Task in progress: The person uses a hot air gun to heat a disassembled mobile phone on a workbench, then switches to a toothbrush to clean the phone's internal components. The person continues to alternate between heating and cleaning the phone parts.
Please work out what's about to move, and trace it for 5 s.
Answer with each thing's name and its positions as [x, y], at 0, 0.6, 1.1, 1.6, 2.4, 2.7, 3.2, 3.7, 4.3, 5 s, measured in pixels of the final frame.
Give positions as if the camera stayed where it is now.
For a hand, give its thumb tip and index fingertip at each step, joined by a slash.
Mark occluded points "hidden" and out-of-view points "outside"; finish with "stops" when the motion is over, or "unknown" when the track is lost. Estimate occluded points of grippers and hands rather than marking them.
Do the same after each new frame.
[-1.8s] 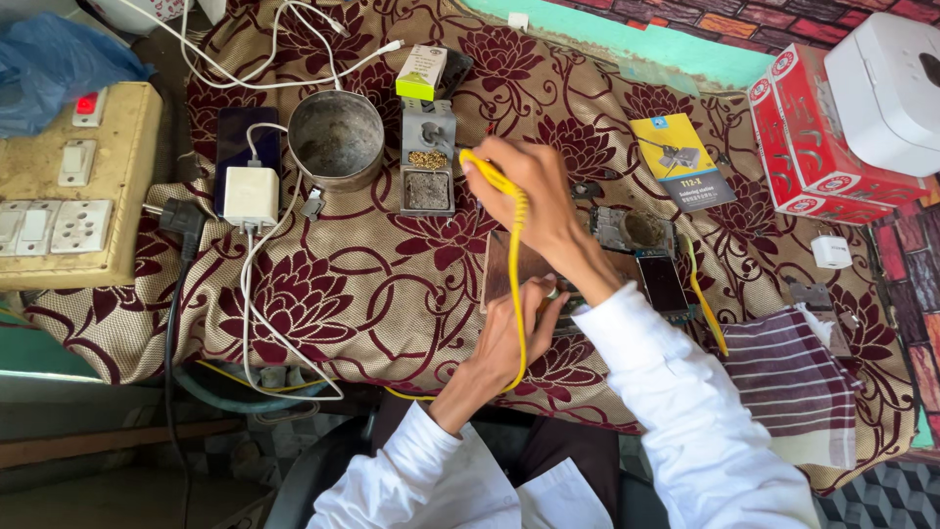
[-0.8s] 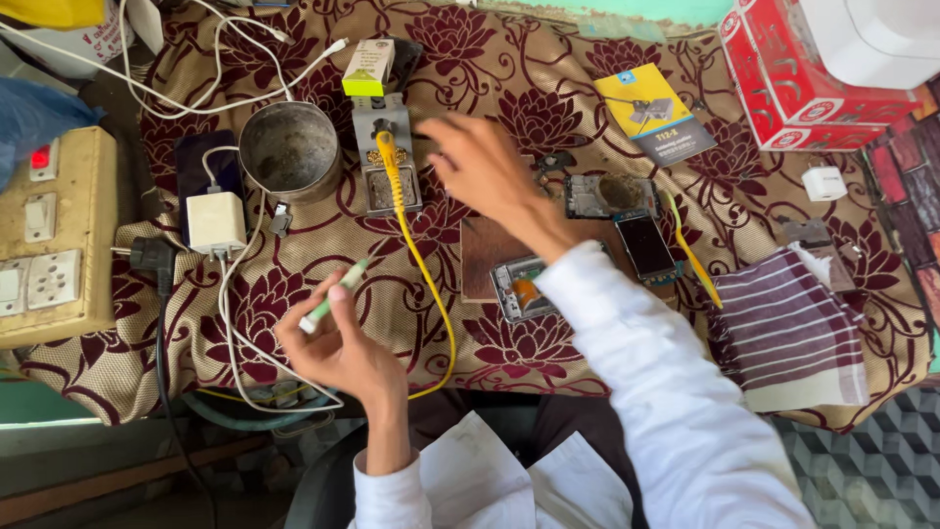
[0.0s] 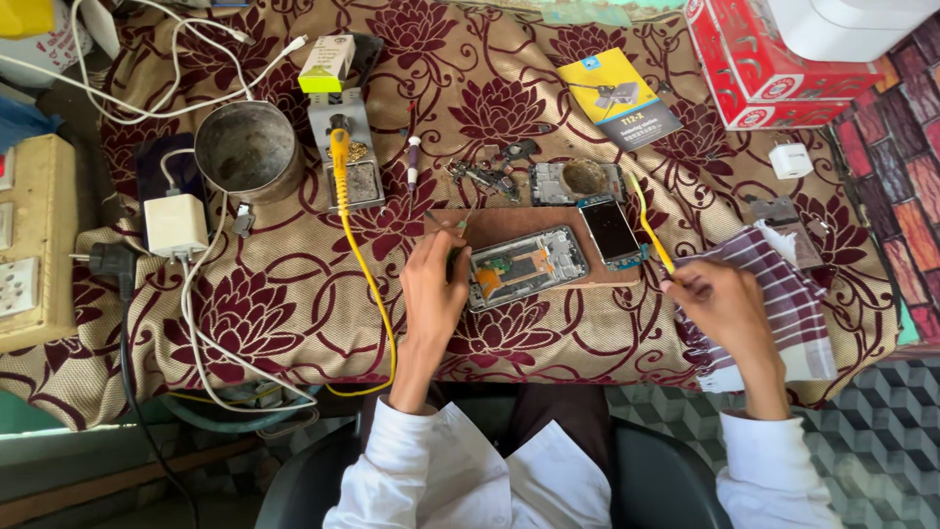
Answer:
yellow toothbrush: [655, 241] [666, 236] [727, 218] [759, 212] [650, 249] [648, 277] [570, 325] [610, 292] [648, 268] [601, 280]
green screwdriver: [460, 229] [457, 230] [453, 248] stops
small green circuit board: [498, 266] hidden hidden hidden [524, 260] [529, 269] [538, 280] [535, 284] [527, 296] [521, 248]
left hand: [464, 253]/[455, 246] [505, 275]/[502, 258] [499, 268]/[503, 254] [505, 276]/[513, 237] [496, 228]/[519, 225] [494, 238]/[527, 223] [509, 246]/[550, 227] [509, 240]/[562, 231] [509, 242]/[546, 249] [505, 186]/[557, 201]
right hand: [666, 288]/[673, 277] [696, 276]/[696, 249] [760, 273]/[753, 255] [763, 277]/[755, 250] [628, 313]/[616, 307] [644, 286]/[618, 316] [555, 292]/[569, 285] [558, 288]/[579, 286] [591, 278]/[628, 293] [621, 312]/[611, 331]

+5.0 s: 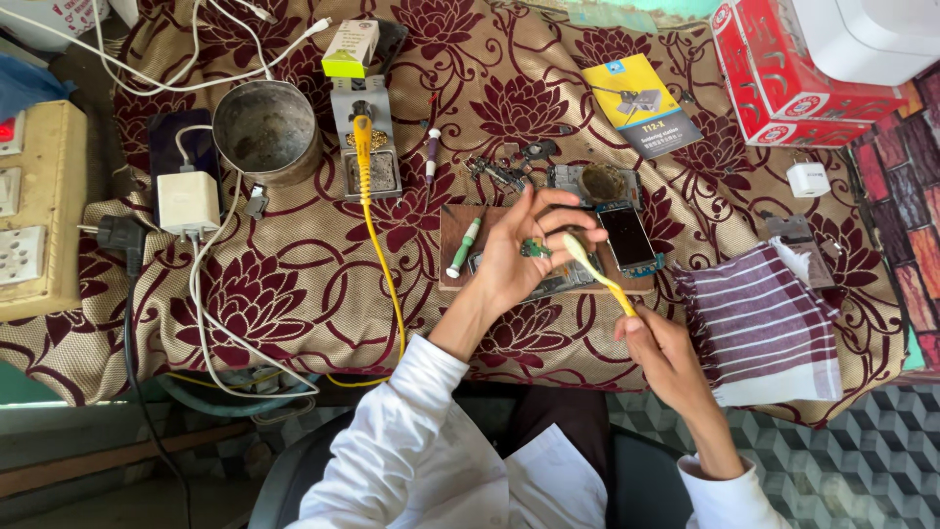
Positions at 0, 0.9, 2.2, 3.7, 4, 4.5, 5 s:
yellow toothbrush: [611, 285] [582, 285] [592, 293] [584, 287] [584, 289] [570, 297] [555, 300]
left hand: [522, 185]/[574, 203] [544, 198]/[595, 215] [520, 197]/[578, 218] [521, 199]/[575, 222] [509, 198]/[566, 218] [523, 198]/[592, 228] [512, 198]/[579, 224]
right hand: [631, 318]/[618, 337] [607, 300]/[613, 307] [619, 306]/[619, 314] [611, 306]/[613, 310] [611, 305]/[615, 312] [594, 314]/[602, 322] [580, 318]/[586, 326]

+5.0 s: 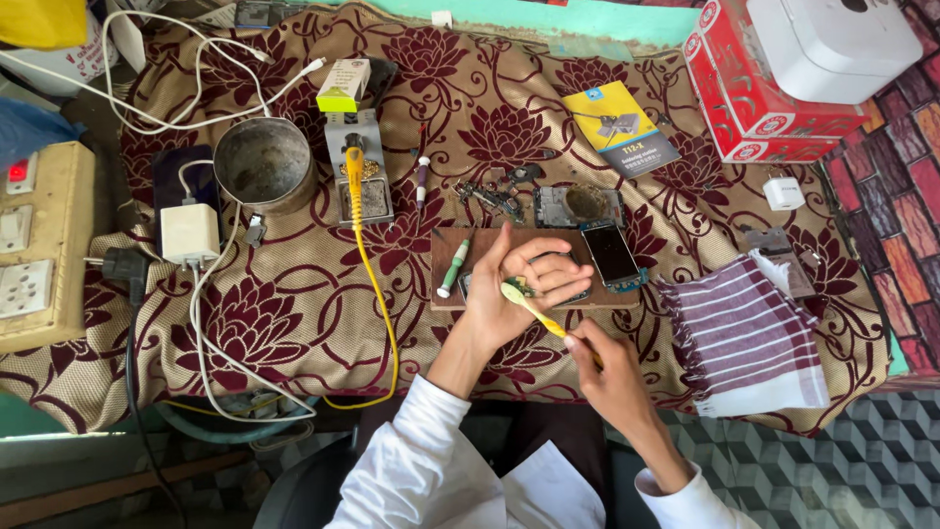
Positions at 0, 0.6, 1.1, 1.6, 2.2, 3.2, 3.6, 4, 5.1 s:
yellow toothbrush: [545, 320] [573, 319] [560, 321] [646, 286] [605, 285] [558, 304] [595, 291] [602, 295] [563, 311]
small green circuit board: [515, 285] [508, 288] [518, 285] [527, 286] [532, 292] [529, 288] [537, 281] [532, 281] [529, 277]
left hand: [501, 223]/[564, 246] [486, 223]/[557, 249] [500, 221]/[570, 246] [504, 223]/[571, 223] [512, 224]/[578, 220] [523, 233]/[586, 241] [523, 237]/[570, 244] [511, 232]/[563, 244] [490, 230]/[562, 252]
right hand: [569, 338]/[576, 345] [600, 335]/[602, 342] [584, 335]/[589, 344] [588, 310]/[618, 329] [550, 306]/[567, 308] [533, 297]/[549, 286] [552, 290]/[572, 278] [620, 315]/[620, 331] [582, 333]/[590, 340]

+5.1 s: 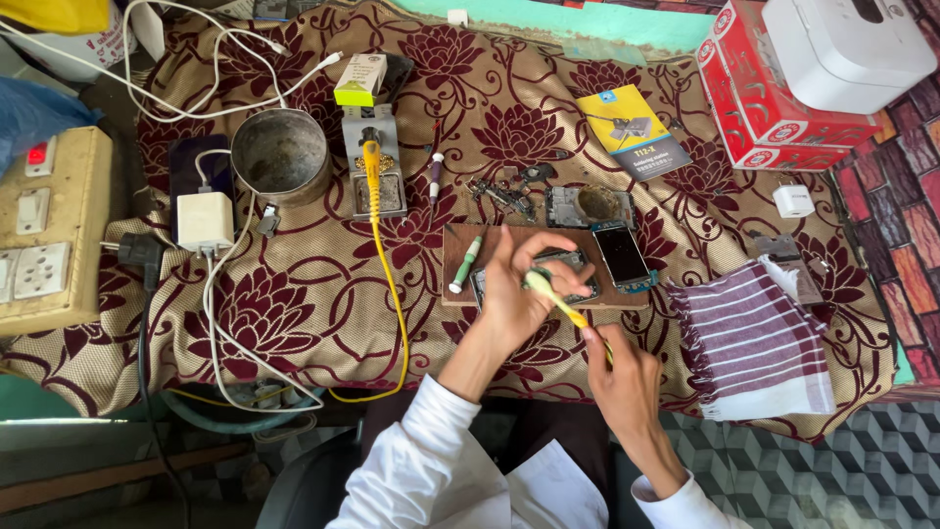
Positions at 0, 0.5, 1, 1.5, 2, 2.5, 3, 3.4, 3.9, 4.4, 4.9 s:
yellow toothbrush: [570, 312] [571, 306] [566, 319] [589, 315] [565, 322] [584, 316] [585, 318] [577, 329] [587, 324] [606, 321] [569, 300]
small green circuit board: [538, 276] [549, 287] [540, 274] [530, 273] [536, 279] [537, 285] [538, 290] [546, 286] [554, 288] [531, 275] [555, 293]
left hand: [500, 229]/[572, 252] [522, 235]/[587, 264] [510, 225]/[573, 246] [501, 225]/[559, 241] [512, 227]/[571, 248] [518, 233]/[574, 252] [523, 242]/[575, 257] [515, 233]/[576, 255] [534, 224]/[598, 267] [506, 212]/[571, 245] [528, 228]/[599, 240]
right hand: [589, 334]/[597, 341] [584, 327]/[593, 338] [583, 340]/[592, 351] [605, 339]/[611, 351] [581, 349]/[587, 360] [604, 336]/[611, 355] [606, 336]/[605, 339] [597, 345]/[595, 342] [609, 340]/[610, 333] [625, 334]/[626, 332] [571, 311]/[579, 286]

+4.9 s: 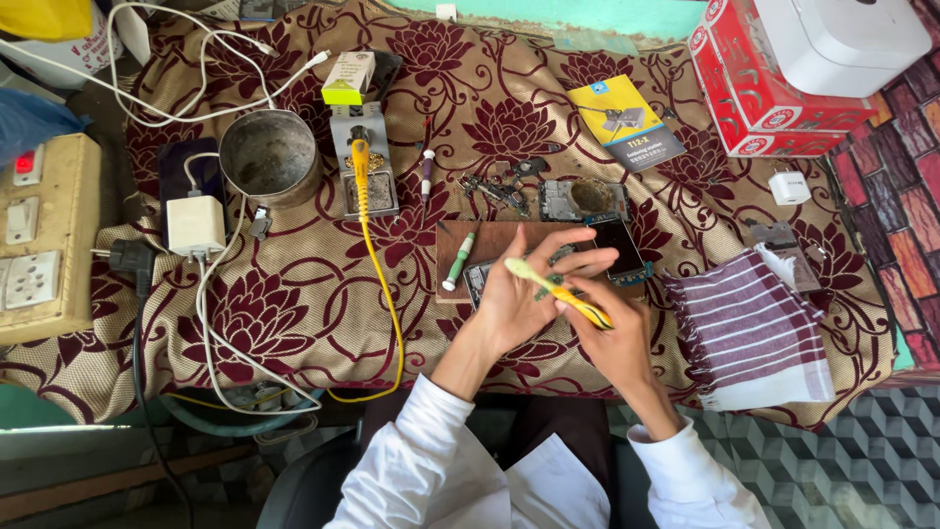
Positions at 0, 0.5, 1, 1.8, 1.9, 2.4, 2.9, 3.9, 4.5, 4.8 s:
yellow toothbrush: [562, 294] [600, 259] [584, 267] [613, 279] [600, 284] [612, 306] [618, 307] [665, 281] [692, 280] [693, 259]
small green circuit board: [548, 287] [581, 268] [575, 277] [558, 253] [554, 258] [574, 281] [565, 283] [553, 270] [538, 271] [534, 275]
left hand: [518, 222]/[591, 232] [556, 255]/[571, 251] [571, 268]/[573, 262] [545, 262]/[564, 237] [546, 270]/[563, 237] [563, 305]/[583, 274] [552, 299]/[572, 273] [552, 291]/[556, 262] [548, 288]/[546, 260] [549, 292]/[548, 265]
right hand: [564, 305]/[573, 279] [583, 278]/[587, 289] [584, 275]/[594, 282] [607, 290]/[614, 311] [621, 295]/[606, 311] [631, 313]/[633, 339] [637, 313]/[642, 338] [687, 293]/[673, 320] [709, 292]/[695, 320] [708, 281]/[690, 296]

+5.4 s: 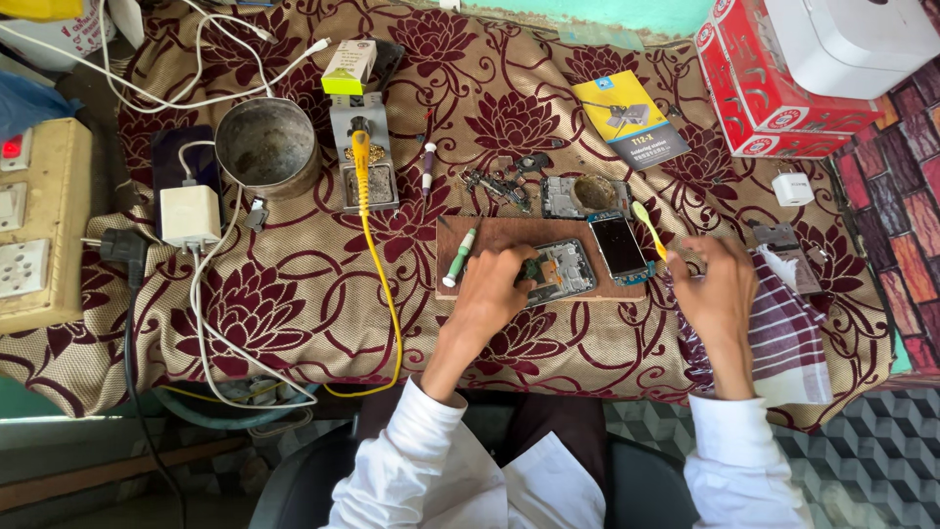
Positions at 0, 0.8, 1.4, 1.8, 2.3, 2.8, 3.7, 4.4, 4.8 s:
yellow soldering iron: [360, 148] [337, 147] [361, 125] [560, 180] [601, 261] [617, 274] [675, 305] [681, 307] [684, 309]
yellow toothbrush: [661, 250] [632, 241] stops
small green circuit board: [530, 270] hidden hidden [505, 268] hidden hidden [531, 271] hidden hidden
left hand: [531, 282]/[535, 252] [530, 313]/[533, 280] [490, 361]/[480, 354] [434, 287]/[428, 281] [586, 279]/[602, 237] [564, 294]/[578, 269] [527, 289]/[519, 272] [529, 295]/[539, 271] [509, 307]/[537, 269]
right hand: [674, 255]/[688, 242] [368, 165]/[335, 142] [394, 136]/[365, 116] [616, 190]/[604, 174] [658, 277]/[649, 261] [613, 274]/[615, 245] [680, 306]/[685, 303] stops

